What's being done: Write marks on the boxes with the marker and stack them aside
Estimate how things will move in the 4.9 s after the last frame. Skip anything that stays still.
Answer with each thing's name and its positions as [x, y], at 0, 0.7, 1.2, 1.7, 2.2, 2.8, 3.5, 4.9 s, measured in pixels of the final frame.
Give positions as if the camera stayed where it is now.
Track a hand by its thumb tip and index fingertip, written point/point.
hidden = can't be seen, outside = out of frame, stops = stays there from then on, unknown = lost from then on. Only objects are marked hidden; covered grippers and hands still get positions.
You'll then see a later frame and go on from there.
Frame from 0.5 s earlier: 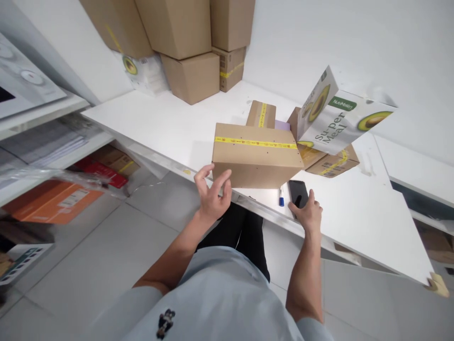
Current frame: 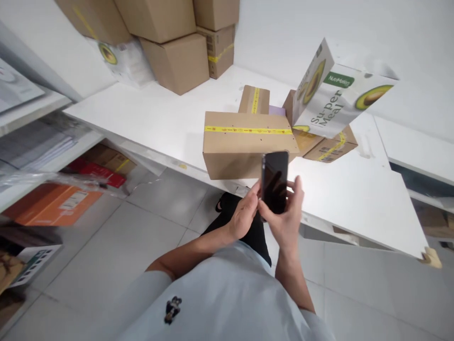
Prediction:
black smartphone: [275, 181] [245, 181] [237, 176] [238, 174] [238, 173] [237, 175] [237, 176] [243, 176]
left hand: [255, 196]/[268, 182] [223, 184]/[236, 177] [216, 178]/[232, 175] [220, 172]/[235, 172] [221, 171]/[234, 172] [221, 170]/[235, 168] [221, 172]/[235, 168] [225, 171]/[238, 171]
right hand: [268, 202]/[305, 178] [257, 189]/[261, 178] [249, 185]/[253, 172] [252, 186]/[256, 172] [251, 184]/[255, 172] [248, 185]/[255, 172] [248, 186]/[256, 173] [252, 187]/[259, 174]

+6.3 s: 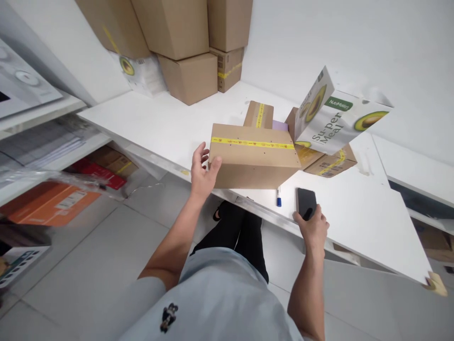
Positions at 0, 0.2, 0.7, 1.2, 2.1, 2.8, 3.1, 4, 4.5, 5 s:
large cardboard box with yellow tape: [253, 156] [249, 156] [296, 180] [421, 266] [380, 171] [355, 159] [360, 169] [354, 156] stops
small cardboard box with yellow tape: [259, 116] [259, 116] [259, 116] [259, 116] [259, 116] [241, 118] [232, 125] [244, 169] [254, 168] [258, 168]
white marker with blue cap: [278, 197] [278, 197] [278, 197] [278, 197] [278, 197] [278, 197] [278, 197] [283, 188] [285, 184] [292, 191]
left hand: [219, 156]/[205, 143] [214, 155]/[206, 146] [228, 171]/[232, 155] [410, 224]/[392, 197] [253, 210]/[256, 208] [250, 134]/[237, 114] [232, 145]/[223, 125] [219, 184]/[217, 158] [221, 178]/[224, 167] [227, 183]/[216, 160]
right hand: [295, 212]/[318, 205] [290, 200]/[307, 192] [310, 231]/[363, 217] [398, 291]/outside [372, 180]/[390, 176] [341, 167]/[357, 162] [332, 179]/[360, 173] [271, 189]/[275, 178] [282, 192]/[286, 184] [282, 193]/[282, 187]

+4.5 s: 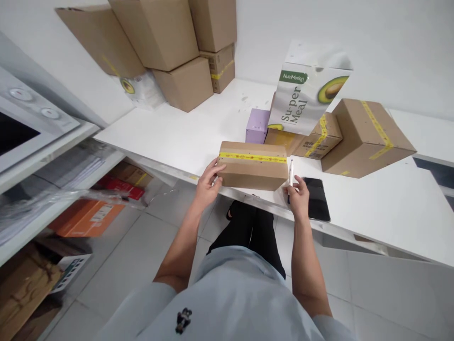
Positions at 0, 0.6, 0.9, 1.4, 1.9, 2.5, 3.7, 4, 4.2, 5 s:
small cardboard box with yellow tape: [253, 165] [259, 164] [257, 168] [253, 172] [254, 170] [256, 176] [258, 179] [256, 174] [254, 171] [255, 170]
white marker with blue cap: [291, 176] [298, 183] [296, 184] [296, 180] [289, 180] [302, 179] [304, 168] [297, 164] [290, 165] [314, 176]
left hand: [223, 178]/[225, 167] [230, 182]/[217, 161] [231, 184]/[226, 169] [233, 189]/[224, 166] [235, 189]/[229, 169] [231, 180]/[221, 159] [235, 173]/[221, 150] [235, 177]/[224, 153] [238, 183]/[228, 154] [259, 189]/[258, 177]
right hand: [289, 185]/[293, 176] [288, 186]/[288, 180] [284, 187]/[285, 183] [287, 187]/[289, 176] [274, 193]/[283, 176] [283, 186]/[294, 171] [283, 175]/[301, 159] [285, 171]/[291, 164] [280, 175]/[285, 165] [327, 168]/[322, 152]

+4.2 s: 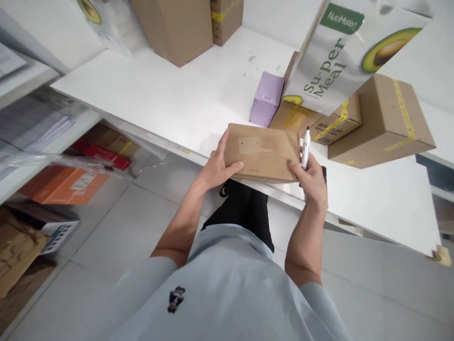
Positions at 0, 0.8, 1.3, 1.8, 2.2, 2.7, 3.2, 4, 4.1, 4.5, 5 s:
black smartphone: [324, 176] [324, 176] [324, 176] [324, 176] [324, 176] [324, 176] [324, 176] [314, 185] [312, 186] [277, 187] [278, 189]
white marker with blue cap: [305, 151] [344, 169] [341, 154] [315, 147] [312, 148] [339, 168] [290, 177] stops
left hand: [241, 164]/[231, 128] [263, 173]/[263, 160] [262, 165]/[266, 152] [263, 164]/[266, 157] [263, 165]/[267, 156] [263, 165]/[267, 156] [262, 163]/[265, 154] [275, 202]/[281, 195] [282, 204]/[286, 191] [262, 182]/[275, 175] [261, 188]/[267, 182]
right hand: [289, 161]/[294, 149] [352, 159]/[348, 139] [336, 143]/[313, 140] [293, 142]/[287, 151] [291, 142]/[285, 151] [328, 152]/[328, 141] [297, 170]/[293, 159] [309, 196]/[328, 191] [306, 200]/[323, 189] [279, 201]/[294, 184] [288, 198]/[294, 189]

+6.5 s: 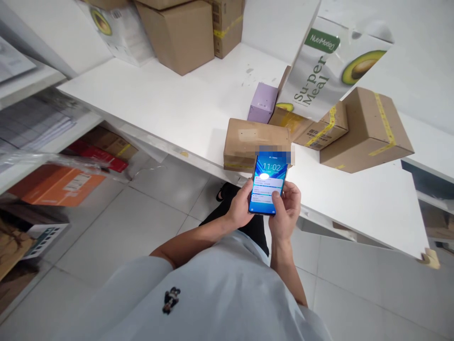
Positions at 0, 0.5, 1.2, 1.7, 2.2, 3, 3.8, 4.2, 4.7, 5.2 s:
black smartphone: [268, 183] [269, 178] [315, 183] [311, 178] [314, 184] stops
small cardboard box with yellow tape: [256, 144] [256, 144] [256, 144] [257, 146] [245, 154] [242, 155] outside [424, 89] stops
small purple box: [262, 102] [262, 102] [262, 102] [262, 102] [262, 102] [262, 102] [262, 102] [262, 102] [264, 96] [242, 125]
left hand: [253, 175]/[268, 176] [253, 172]/[268, 173] [249, 174]/[247, 160] [221, 150]/[224, 144] [194, 139]/[208, 133] [211, 139]/[208, 133] [237, 151]/[236, 147] [249, 142]/[247, 129] [266, 124]/[266, 105] [237, 143]/[231, 120]
right hand: [275, 192]/[283, 184] [273, 192]/[283, 179] [297, 195]/[332, 187] [300, 182]/[315, 176] [274, 180]/[286, 159] [254, 191]/[291, 155] outside [402, 131]/outside [320, 202]/[336, 200] [295, 197]/[305, 192]

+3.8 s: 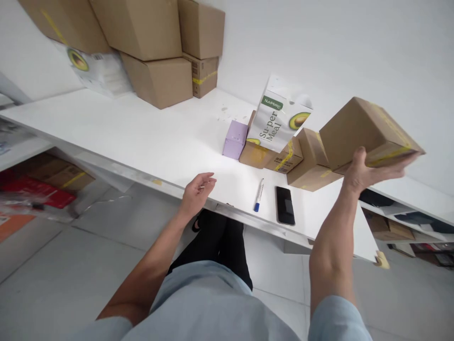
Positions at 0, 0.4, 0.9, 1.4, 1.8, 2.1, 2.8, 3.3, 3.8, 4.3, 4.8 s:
small cardboard box with yellow tape: [367, 137] [333, 140] stops
small purple box: [235, 139] [235, 139] [237, 133] [219, 157] [219, 181] [230, 187] [232, 189] [232, 189] [234, 188] [234, 188] [240, 183]
left hand: [215, 180]/[214, 175] [226, 170]/[223, 159] [241, 154]/[240, 138] [215, 171]/[209, 151] [205, 197]/[196, 166] [214, 198]/[212, 168] [216, 191]/[213, 169] [217, 179]/[219, 174] [215, 205]/[214, 173] [214, 206]/[221, 173] [223, 171]/[224, 175]
right hand: [359, 149]/[420, 151] [336, 160]/[371, 158] [293, 222]/[305, 218] [271, 219]/[280, 213] [239, 200]/[249, 185] [242, 207]/[253, 192] [245, 208]/[259, 192] [243, 202]/[248, 190] [266, 200]/[262, 187] [265, 195]/[264, 190] [261, 194]/[263, 190]

